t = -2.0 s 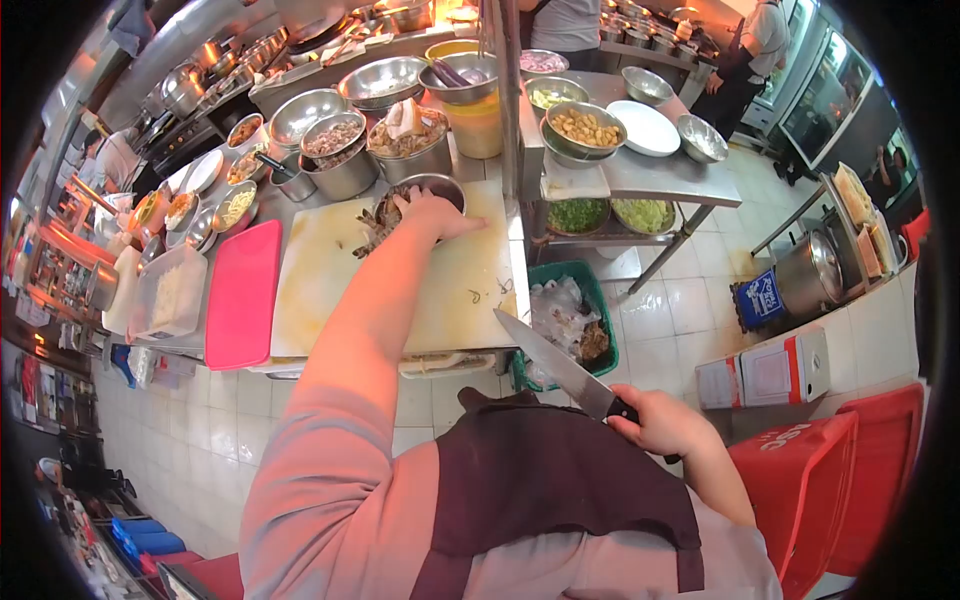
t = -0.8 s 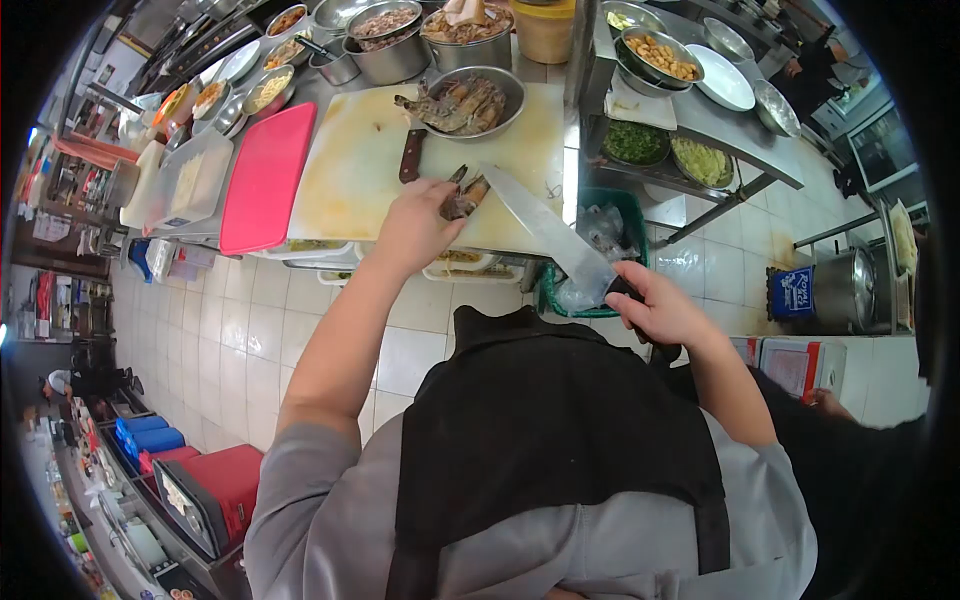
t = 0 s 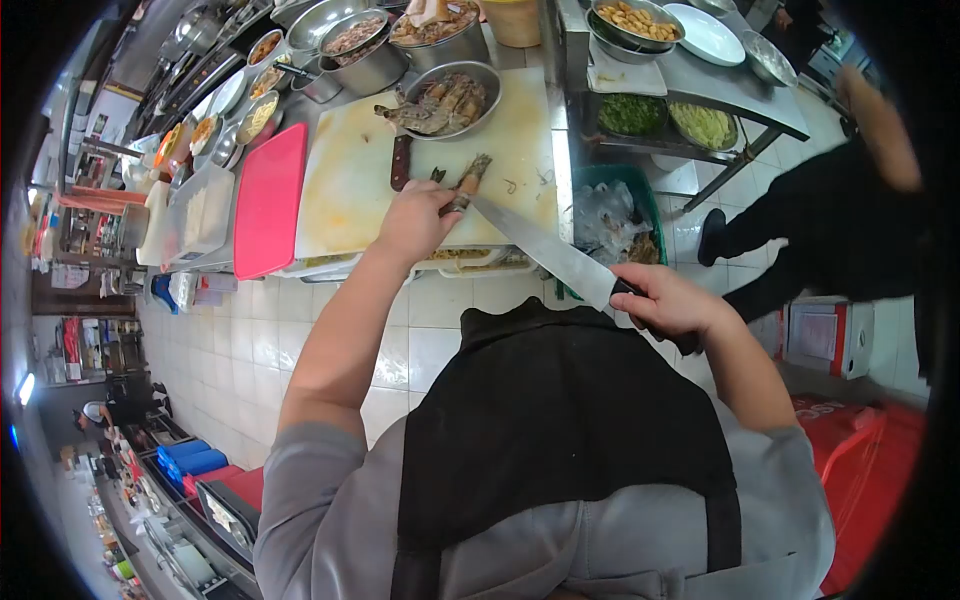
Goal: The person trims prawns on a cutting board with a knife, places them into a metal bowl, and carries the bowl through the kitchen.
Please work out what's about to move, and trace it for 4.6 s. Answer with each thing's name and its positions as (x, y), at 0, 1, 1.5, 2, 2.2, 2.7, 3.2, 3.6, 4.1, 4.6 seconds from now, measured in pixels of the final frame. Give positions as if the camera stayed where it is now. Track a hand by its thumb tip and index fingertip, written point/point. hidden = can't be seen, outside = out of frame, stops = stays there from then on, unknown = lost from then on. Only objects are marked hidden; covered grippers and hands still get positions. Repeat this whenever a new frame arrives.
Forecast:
large black-handled chef's knife: (567, 264) (568, 263) (567, 268) (571, 275) (575, 270) (583, 279) (582, 281) (582, 290) (572, 276) (610, 276)
raw brown-grey prawn: (468, 183) (480, 170) (482, 169) (480, 172) (481, 172) (480, 177) (470, 179) (466, 182) (468, 176) (487, 185)
left hand: (456, 217)/(453, 197) (471, 191)/(465, 187) (475, 194)/(469, 185) (472, 202)/(468, 195) (480, 201)/(475, 194) (476, 207)/(470, 203) (471, 216)/(465, 214) (474, 210)/(466, 210) (493, 186)/(463, 200) (490, 198)/(475, 197)
right hand: (615, 304)/(603, 287) (597, 303)/(590, 286) (593, 307)/(586, 285) (601, 315)/(591, 291) (600, 307)/(589, 287) (612, 317)/(603, 294) (613, 319)/(602, 294) (613, 329)/(603, 308) (616, 327)/(611, 291) (646, 327)/(641, 284)

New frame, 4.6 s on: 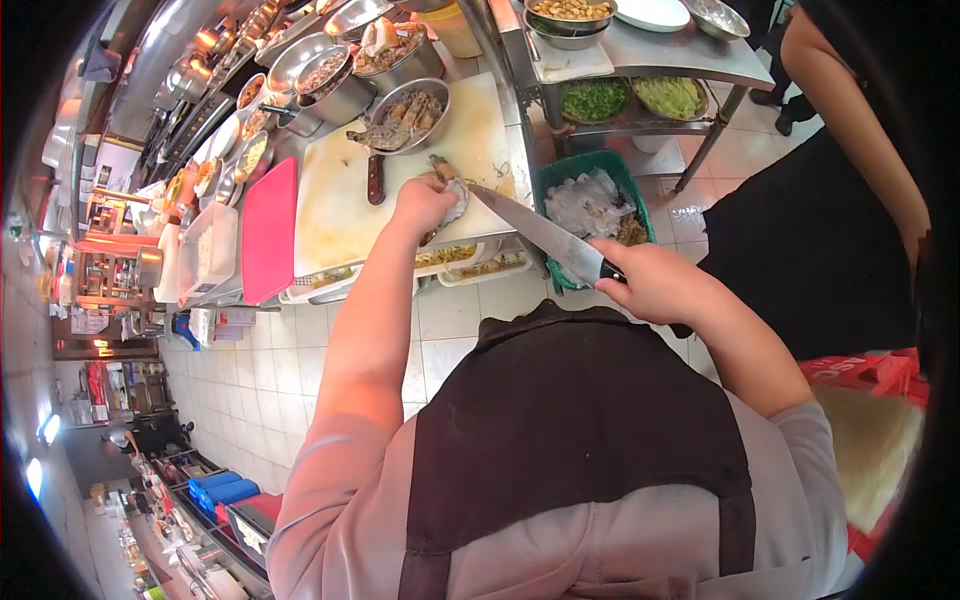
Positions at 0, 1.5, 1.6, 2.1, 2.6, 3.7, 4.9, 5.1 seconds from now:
large black-handled chef's knife: (559, 244) (555, 232) (551, 229) (576, 244) (549, 238) (558, 247) (546, 218) (547, 223)
raw brown-grey prawn: (451, 186) (375, 157) (370, 144) (414, 141) (441, 154) (449, 144) (378, 107) hidden
left hand: (455, 198)/(443, 200) (371, 158)/(365, 157) (366, 153)/(359, 150) (409, 151)/(402, 148) (438, 179)/(429, 173) (444, 166)/(436, 161) (373, 112)/(369, 113) (396, 127)/(389, 125)
right hand: (603, 288)/(595, 248) (593, 275)/(585, 239) (592, 276)/(583, 242) (623, 281)/(615, 253) (587, 263)/(586, 242) (597, 273)/(599, 246) (584, 263)/(585, 231) (578, 266)/(580, 231)

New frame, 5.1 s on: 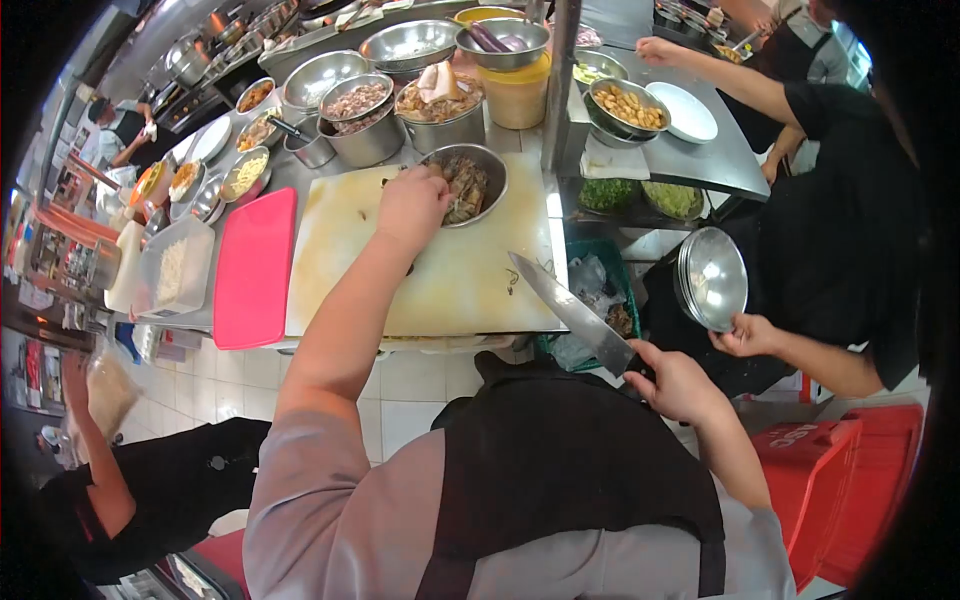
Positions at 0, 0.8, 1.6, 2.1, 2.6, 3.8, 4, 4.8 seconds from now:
large black-handled chef's knife: (591, 330) (576, 319) (485, 273) stops
metal bowl of raw prawns: (461, 184) (461, 184) (457, 188) (449, 140) (468, 195) (469, 185) stops
left hand: (450, 197)/(441, 191) (454, 177)/(431, 141) (409, 223)/(400, 222) (403, 185)/(403, 167) (423, 223)/(426, 207) (452, 169)/(449, 146) (452, 167)/(445, 146) (340, 189)/(336, 177)
right hand: (629, 380)/(630, 346) (615, 374)/(615, 331) (511, 219)/(520, 192) (499, 160)/(495, 152) (511, 202)/(508, 204) (592, 289)/(584, 284) (596, 289)/(588, 285) (572, 331)/(560, 297)

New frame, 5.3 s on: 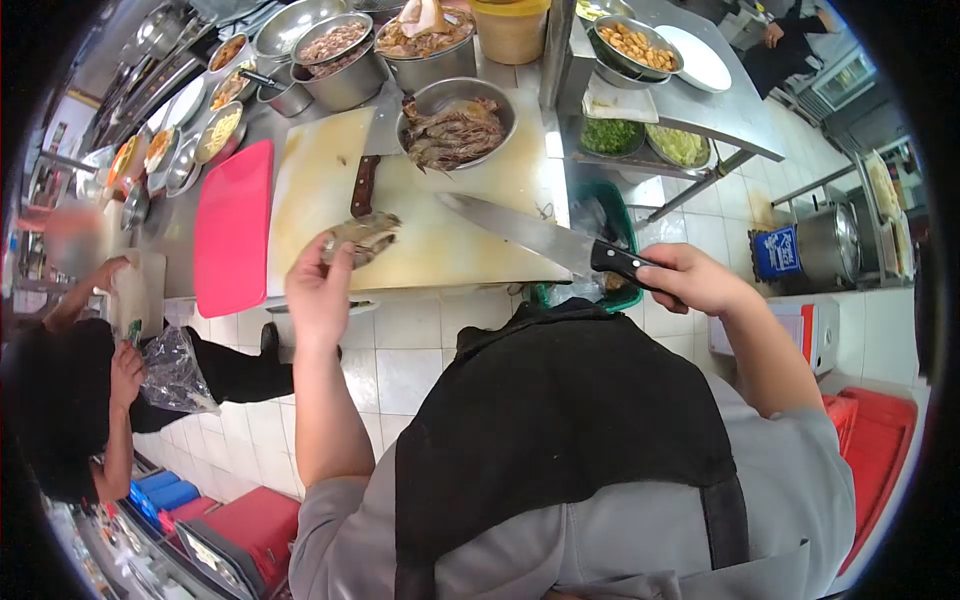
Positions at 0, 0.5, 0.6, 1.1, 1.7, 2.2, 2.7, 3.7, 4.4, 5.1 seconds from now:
large black-handled chef's knife: (555, 242) (633, 242) (620, 259) (594, 286) (588, 277) (586, 267) (580, 270) (568, 276) stops
raw grey-green prawn: (360, 235) (477, 243) (475, 242) (478, 233) (475, 228) (482, 219) (477, 213) (469, 220) (469, 213) (461, 221)
left hand: (345, 246)/(340, 230) (484, 274)/(467, 244) (479, 276)/(462, 247) (481, 266)/(465, 248) (477, 263)/(461, 246) (475, 247)/(466, 242) (475, 239)/(465, 238) (474, 246)/(463, 245) stops
right hand: (640, 274)/(642, 285) (693, 297)/(685, 284) (689, 306)/(677, 290) (667, 315)/(638, 278) (658, 299)/(627, 263) (655, 289)/(624, 253) (645, 293)/(617, 256) (634, 304)/(606, 264) stops

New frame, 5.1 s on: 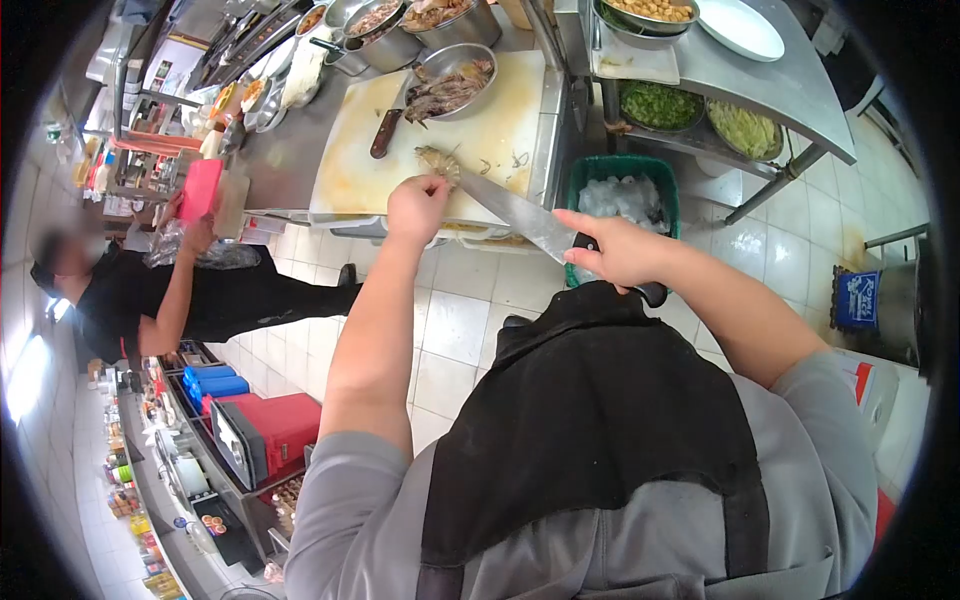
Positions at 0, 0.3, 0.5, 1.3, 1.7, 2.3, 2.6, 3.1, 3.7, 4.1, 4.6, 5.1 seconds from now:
large black-handled chef's knife: (540, 226) (545, 240) (545, 233) (542, 235) (541, 244) (562, 245) (581, 251) (587, 237) (584, 234) (595, 208) (611, 262) (598, 232)
raw grey-green prawn: (442, 163) (441, 164) (434, 167) (432, 172) (429, 171) (451, 167) (457, 173) (459, 177) (449, 186) (412, 166) (419, 68) (433, 81)
small dark prawn trimmings: (502, 162) (502, 162) (502, 162) (502, 162) (502, 162) (502, 162) (502, 162) (502, 162) (502, 162) (502, 162) (502, 162) (481, 169)
left hand: (446, 187)/(440, 186) (447, 187)/(440, 187) (443, 191)/(438, 192) (442, 197)/(437, 198) (443, 188)/(434, 195) (457, 183)/(450, 191) (464, 195)/(456, 204) (465, 198)/(456, 204) (450, 210)/(437, 217) (414, 190)/(404, 194) (405, 81)/(398, 80) (443, 195)/(441, 197)
right hand: (572, 259)/(560, 214) (576, 274)/(566, 230) (576, 264)/(564, 221) (574, 265)/(563, 223) (576, 276)/(560, 228) (607, 286)/(585, 231) (629, 290)/(610, 236) (633, 274)/(621, 227) (629, 271)/(615, 223) (637, 256)/(628, 203) (654, 304)/(644, 265) (641, 276)/(635, 230)

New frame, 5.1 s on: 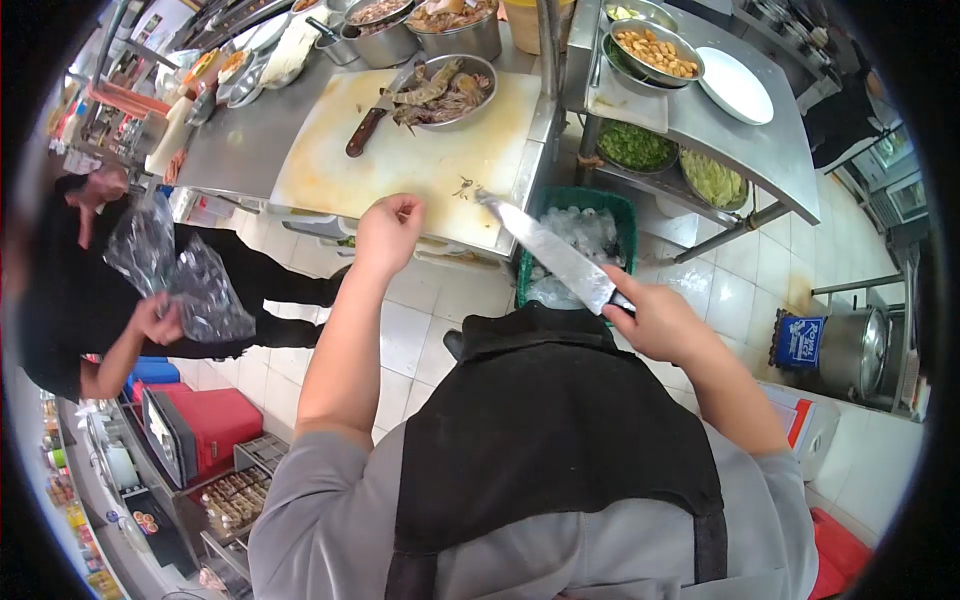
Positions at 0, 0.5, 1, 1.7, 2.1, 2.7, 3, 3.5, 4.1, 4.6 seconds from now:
large black-handled chef's knife: (573, 267) (570, 205) (581, 207) (571, 265) (644, 278) (642, 260) (642, 254) (698, 268) (699, 280) (622, 235)
metal bowl of raw prawns: (449, 93) (449, 93) (449, 93) (449, 93) (449, 93) (449, 93) (449, 93) (449, 93) (446, 90) (398, 130)
raw grey-green prawn: (429, 87) (429, 87) (429, 87) (429, 87) (429, 87) (429, 87) (429, 87) (429, 87) (429, 87) (386, 121)
small dark prawn trimmings: (466, 187) (460, 200) (460, 200) (459, 220) (520, 215) hidden hidden hidden hidden hidden
left hand: (419, 207)/(415, 208) (428, 223)/(416, 214) (443, 217)/(436, 197) (464, 216)/(459, 212) (388, 217)/(384, 208) (429, 260)/(423, 255) (522, 232)/(513, 224) (591, 270)/(583, 268) (448, 114)/(456, 127) (380, 166)/(407, 168)
right hand: (610, 314)/(608, 269) (629, 251)/(608, 209) (629, 235)/(610, 197) (614, 288)/(598, 258) (695, 321)/(672, 292) (680, 302)/(673, 276) (679, 302)/(673, 275) (723, 322)/(722, 296) (716, 335)/(719, 310) (661, 296)/(650, 253)

